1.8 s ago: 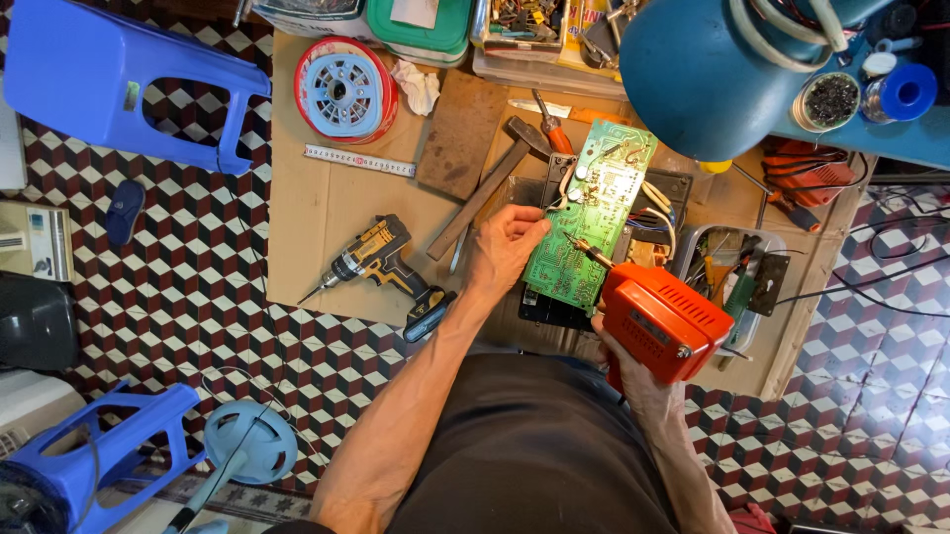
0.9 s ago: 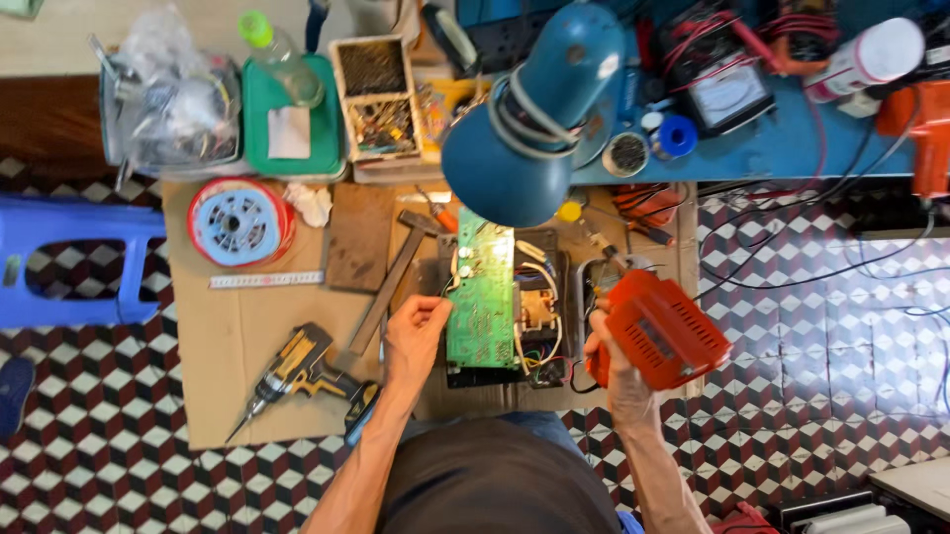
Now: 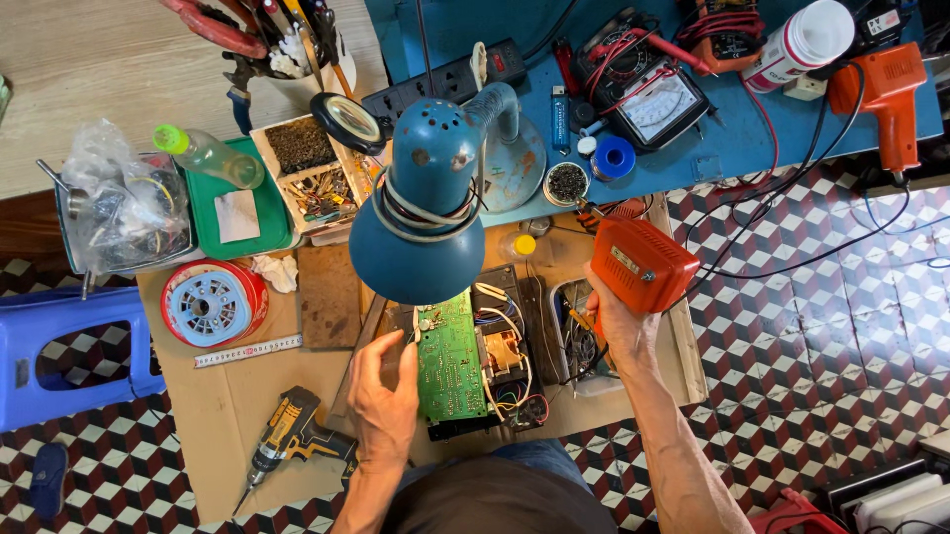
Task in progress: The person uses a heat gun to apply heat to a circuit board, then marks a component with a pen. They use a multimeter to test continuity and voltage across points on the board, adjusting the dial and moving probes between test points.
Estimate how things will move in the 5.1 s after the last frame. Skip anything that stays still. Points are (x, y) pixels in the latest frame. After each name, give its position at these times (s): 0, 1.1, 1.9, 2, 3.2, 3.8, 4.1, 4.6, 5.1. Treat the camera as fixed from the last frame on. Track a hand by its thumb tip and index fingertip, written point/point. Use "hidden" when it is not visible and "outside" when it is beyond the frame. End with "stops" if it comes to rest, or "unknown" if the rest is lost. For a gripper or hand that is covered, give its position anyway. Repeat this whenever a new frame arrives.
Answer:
red soldering gun: (641, 266) (673, 314) (563, 380) (565, 377) (559, 374) (561, 375) (586, 374) (683, 336) (677, 340)
small round tin of dark flux: (566, 182) (564, 233) (422, 319) (425, 321) (430, 321) (438, 314) (466, 297) (561, 212) (564, 177)
left hand: (410, 350)/(394, 336) (572, 255)/(545, 213) (431, 344)/(394, 305) (433, 347)/(395, 310) (440, 349)/(402, 310) (445, 343)/(411, 302) (476, 318)/(448, 281) (568, 233)/(547, 191) (503, 274)/(496, 254)
right hand: (589, 269)/(595, 275) (607, 312)/(612, 303) (515, 398)/(516, 378) (520, 398)/(521, 377) (516, 392)/(507, 380) (517, 393)/(518, 373) (535, 389)/(539, 367) (616, 330)/(622, 316) (604, 334)/(611, 319)

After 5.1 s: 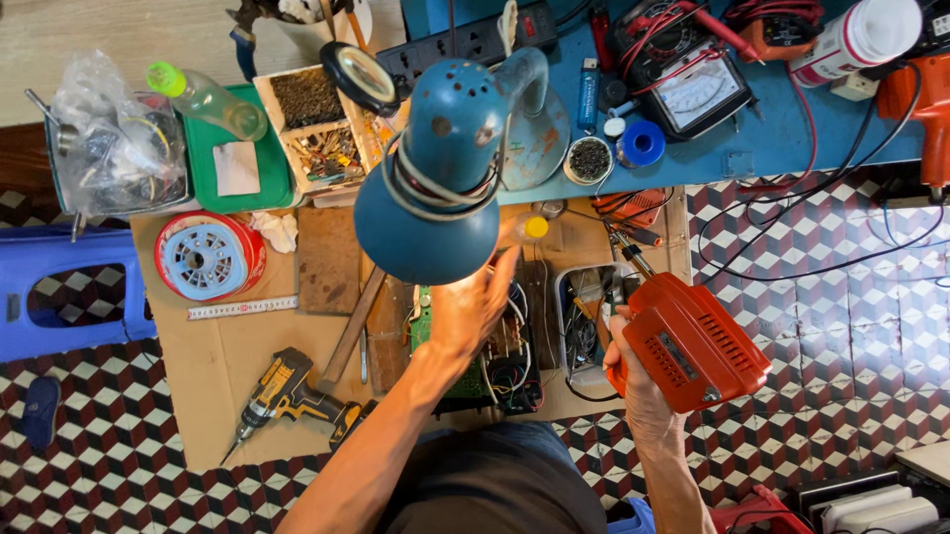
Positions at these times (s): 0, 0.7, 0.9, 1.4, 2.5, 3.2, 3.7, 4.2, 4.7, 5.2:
red soldering gun: (690, 340) (540, 408) (522, 398) (504, 383) (500, 381) (501, 378) (497, 379) (498, 378) (509, 384) (508, 384)
left hand: (514, 253)/(509, 232) (397, 346)/(400, 333) (399, 341)/(405, 332) (403, 336)/(408, 332) (398, 332)/(403, 330) stops
right hand: (614, 327)/(622, 310) (483, 429)/(491, 406) (472, 423)/(479, 405) (459, 407)/(470, 400) (457, 408)/(467, 397) (457, 407)/(468, 394) (455, 408)/(464, 395) (455, 406)/(465, 395) (465, 409)/(473, 400) (465, 411)/(473, 402)

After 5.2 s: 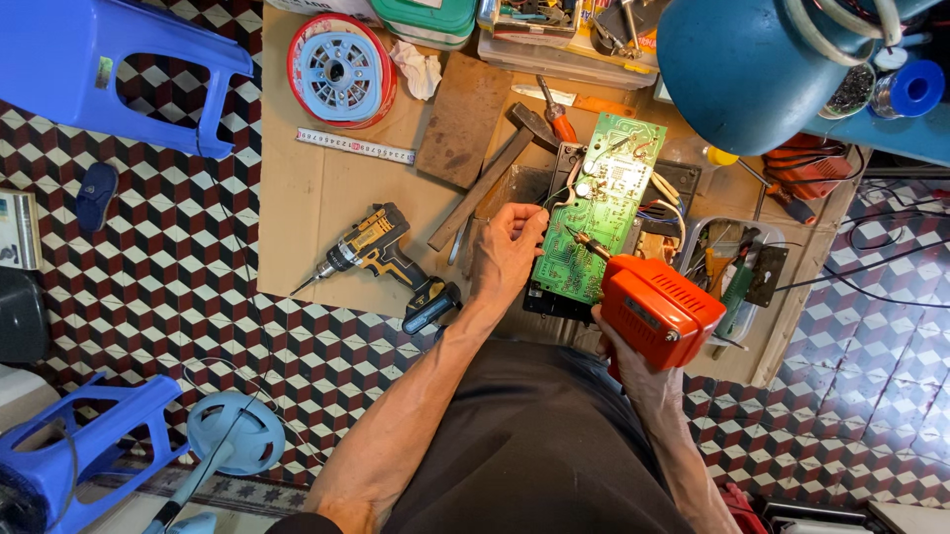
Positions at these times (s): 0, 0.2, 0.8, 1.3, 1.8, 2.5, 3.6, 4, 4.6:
red soldering gun: (661, 310) (660, 308) (669, 314) (692, 349) (804, 360) (736, 301) (739, 308) stops
left hand: (543, 215)/(543, 216) (544, 215)/(543, 216) (541, 214)/(541, 213) (552, 216)/(553, 214) (559, 228)/(555, 226) (554, 225)/(552, 225) (552, 216)/(552, 215) (551, 218)/(545, 208) (556, 223)/(555, 225)
right hand: (601, 321)/(607, 315) (600, 319)/(606, 318) (607, 323)/(620, 308) (637, 354)/(635, 357) (804, 380)/(845, 402) (717, 329)/(761, 338) (676, 368)/(728, 370) (646, 362)/(697, 360) (640, 362)/(685, 357)

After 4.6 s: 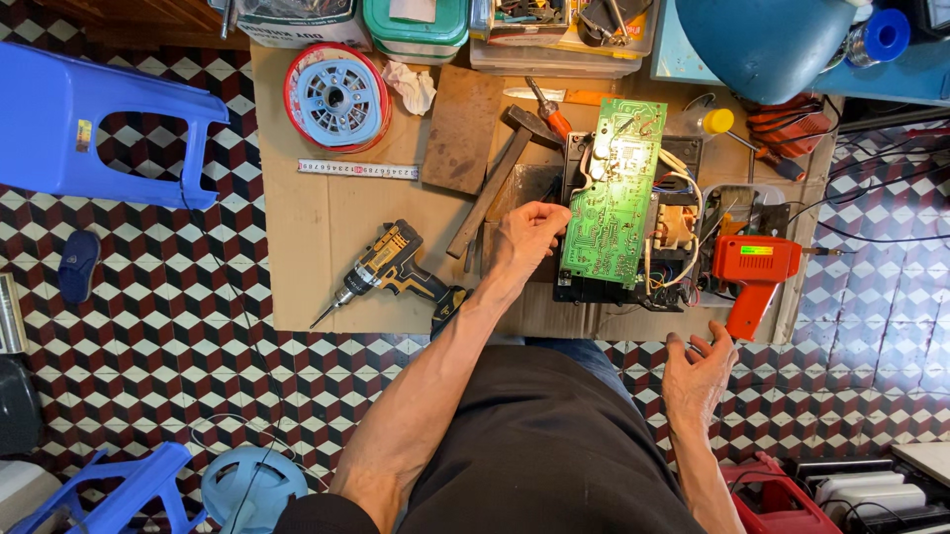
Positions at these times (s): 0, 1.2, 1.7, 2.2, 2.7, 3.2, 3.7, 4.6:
blue and white marker pen: hidden hidden hidden hidden hidden hidden outside (871, 206)
left hand: (566, 214)/(565, 217) (566, 226)/(563, 233) (575, 238)/(571, 244) (564, 233)/(560, 241) (550, 245)/(546, 252) unknown
right hand: (673, 335)/(714, 322) (619, 262)/(636, 227) (700, 282)/(710, 258) outside outside outside outside (860, 167)/(857, 137)

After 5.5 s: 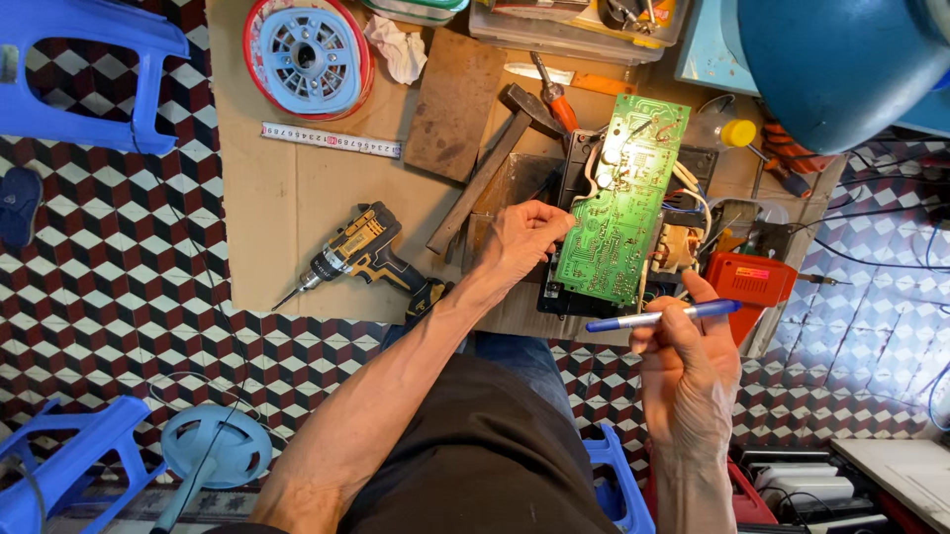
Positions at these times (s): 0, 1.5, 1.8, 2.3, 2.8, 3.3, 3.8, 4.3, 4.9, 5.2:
blue and white marker pen: (668, 314) (665, 285) (650, 278) (668, 297) (691, 310) (672, 296) (657, 284) (649, 274) stops
small blue pen cap: (603, 325) (593, 283) (578, 292) (597, 317) (609, 337) (581, 302) (560, 275) (542, 253) stops
left hand: (571, 219)/(566, 221) (557, 217)/(559, 219) (596, 303)/(593, 284) (611, 335)/(598, 322) (635, 350)/(617, 322) (570, 357)/(549, 368) (547, 235)/(555, 233) (587, 251)/(574, 249) stops
right hand: (679, 309)/(690, 277) (658, 280)/(656, 271) (644, 281)/(641, 268) (669, 301)/(653, 309) (681, 311)/(671, 314) (810, 303)/(794, 302) (637, 266)/(637, 254) (627, 258)/(633, 250) (622, 260)/(628, 253) (619, 259)/(628, 251)

